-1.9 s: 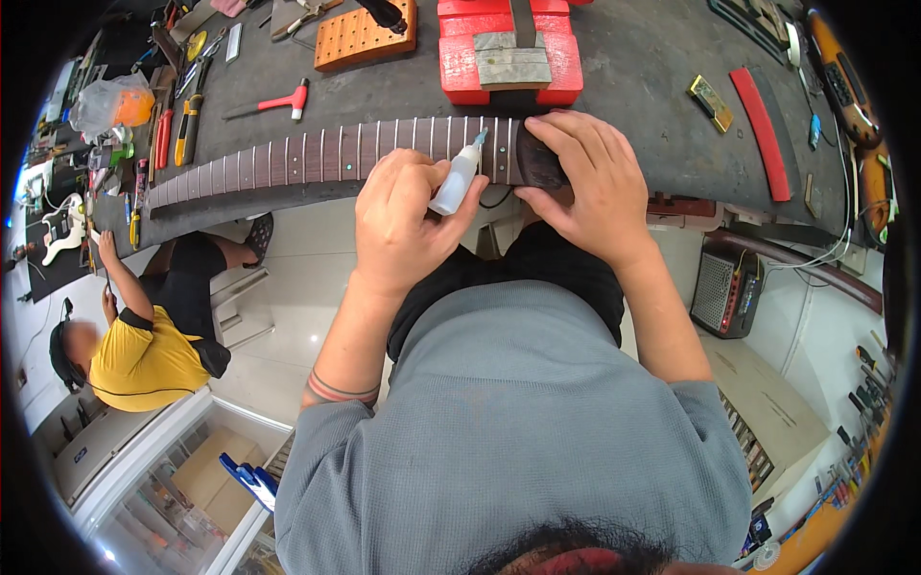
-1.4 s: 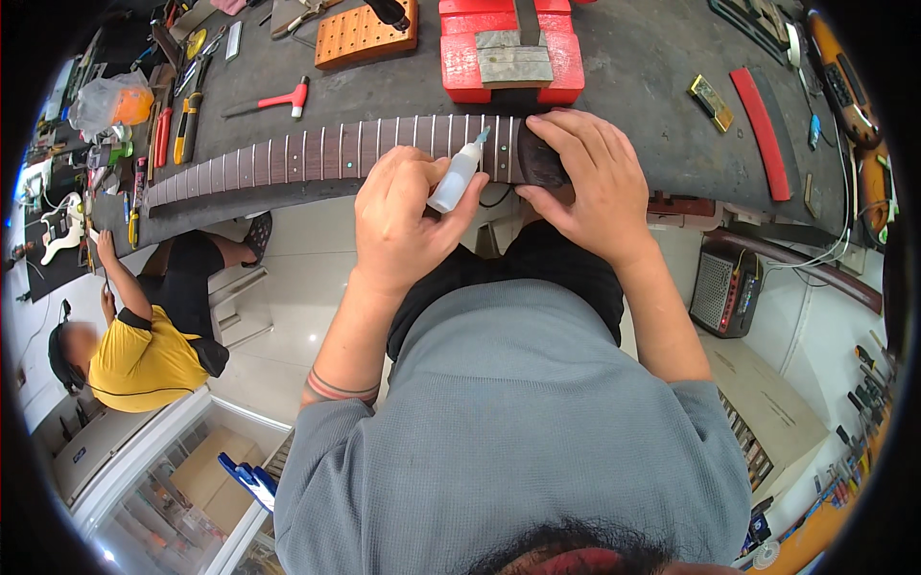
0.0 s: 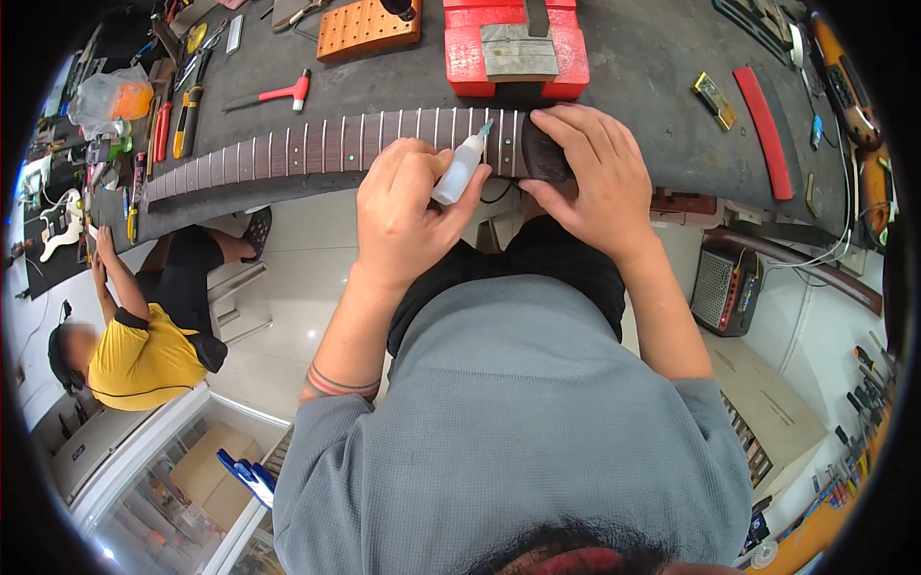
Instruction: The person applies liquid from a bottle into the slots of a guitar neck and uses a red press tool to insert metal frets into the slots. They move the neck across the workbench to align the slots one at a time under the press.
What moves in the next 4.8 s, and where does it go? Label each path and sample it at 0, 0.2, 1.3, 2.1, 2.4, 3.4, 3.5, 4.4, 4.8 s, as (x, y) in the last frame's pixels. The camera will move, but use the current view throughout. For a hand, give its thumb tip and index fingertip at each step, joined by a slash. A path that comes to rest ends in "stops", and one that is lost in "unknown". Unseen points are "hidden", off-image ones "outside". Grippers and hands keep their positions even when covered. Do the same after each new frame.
small translucent glue bottle: (459, 170) (459, 169) (458, 171) (456, 191) (456, 198) (456, 228) (455, 229) (472, 167) (473, 165)
left hand: (479, 173)/(446, 166) (480, 173)/(445, 167) (479, 173)/(444, 167) (478, 190)/(440, 190) (477, 197)/(441, 197) (476, 226)/(443, 221) (476, 227)/(443, 223) (495, 167)/(459, 167) (493, 166)/(459, 165)

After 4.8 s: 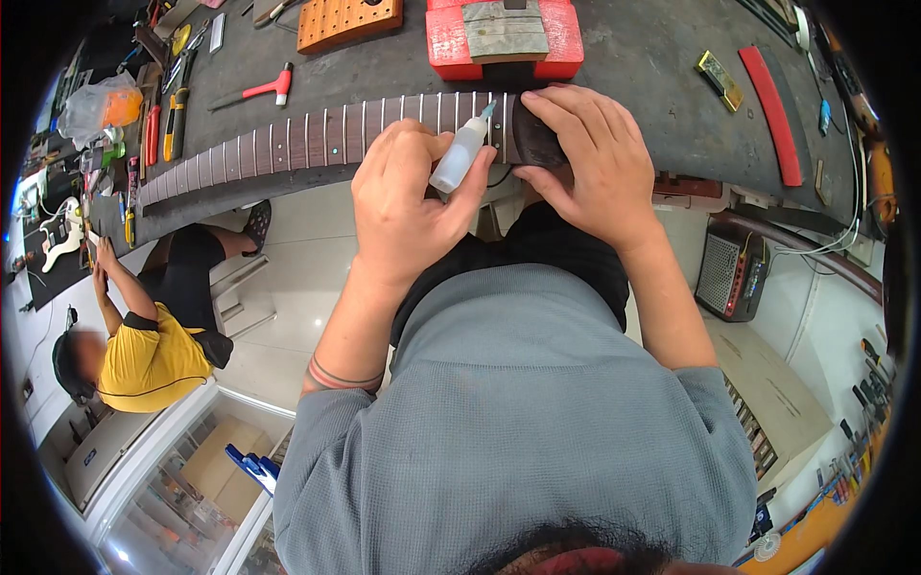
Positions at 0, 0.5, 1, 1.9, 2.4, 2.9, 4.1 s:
small translucent glue bottle: (460, 154) (316, 140) (228, 37) (233, 44) stops
dark wooden guitar neck: (345, 134) (345, 134) (345, 134) (314, 98) (327, 66) (310, 71) (304, 84)
left hand: (484, 153)/(447, 154) (334, 140)/(309, 135) (233, 35)/(226, 27) (273, 127)/(329, 65) (292, 88)/(348, 29) stops
right hand: (522, 167)/(533, 95) (523, 166)/(532, 95) (530, 162)/(536, 94) (679, 62)/(662, 2) unknown

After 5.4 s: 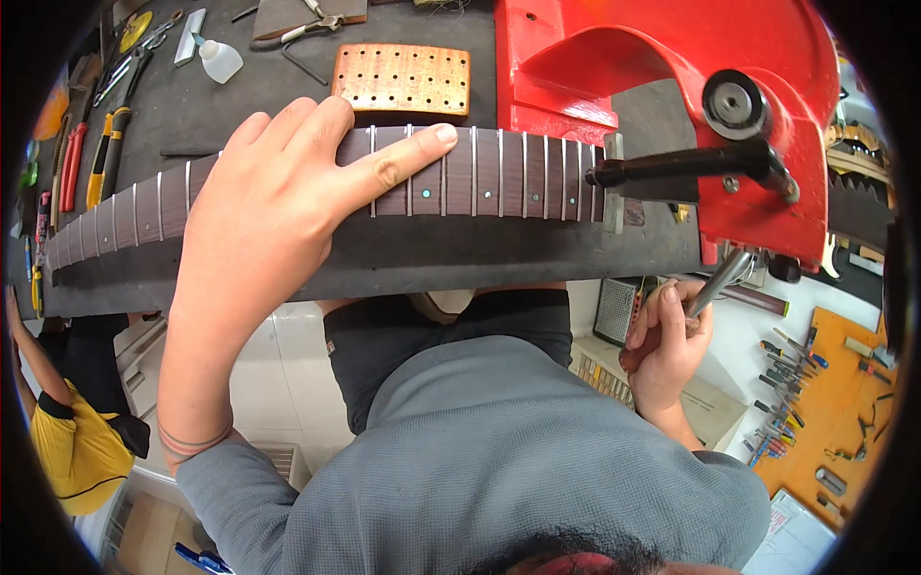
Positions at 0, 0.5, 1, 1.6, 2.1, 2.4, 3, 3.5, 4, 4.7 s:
dark wooden guitar neck: (324, 175) (324, 178) (225, 164) stops
black press locking handle: (676, 165) (676, 165) (678, 176) (691, 188) (709, 206) stops
left hand: (329, 176)/(446, 129) (367, 220)/(420, 108) (594, 200)/(616, 152) (792, 293)/(880, 268) (642, 315)/(646, 323) (576, 300)/(598, 253) (426, 230)/(394, 261) (323, 288)/(329, 290) (339, 273)/(338, 273) (455, 252)/(425, 278)
right hand: (671, 284)/(670, 295) (671, 290)/(670, 300) (668, 290)/(664, 303) (660, 267)/(661, 276) (663, 266)/(660, 277) (685, 237)/(648, 239) (618, 205)/(611, 216) (586, 219)/(597, 239) (591, 220)/(599, 239) (452, 273)/(462, 264)

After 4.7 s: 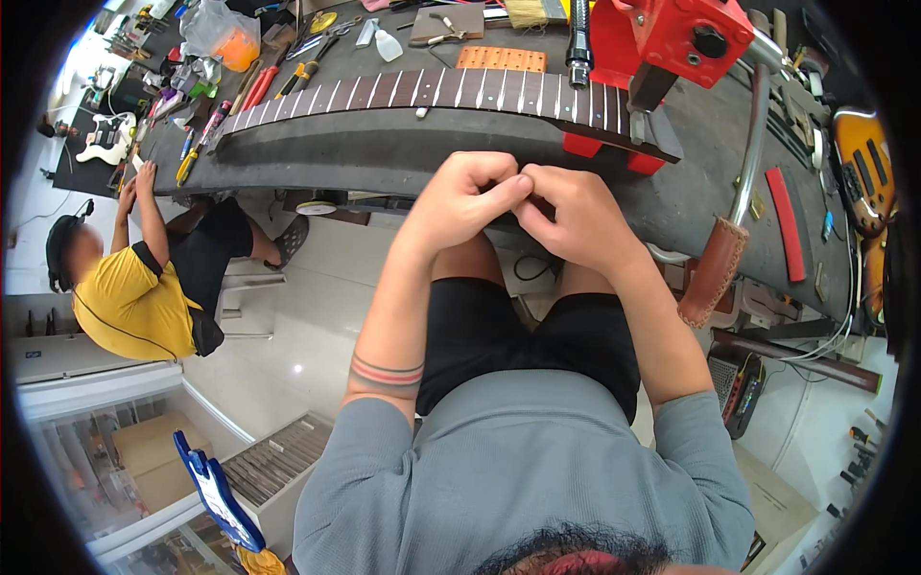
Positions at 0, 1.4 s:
left hand: (526, 183)/(501, 204) (536, 163)/(520, 185)
right hand: (522, 199)/(532, 197) (535, 180)/(546, 193)

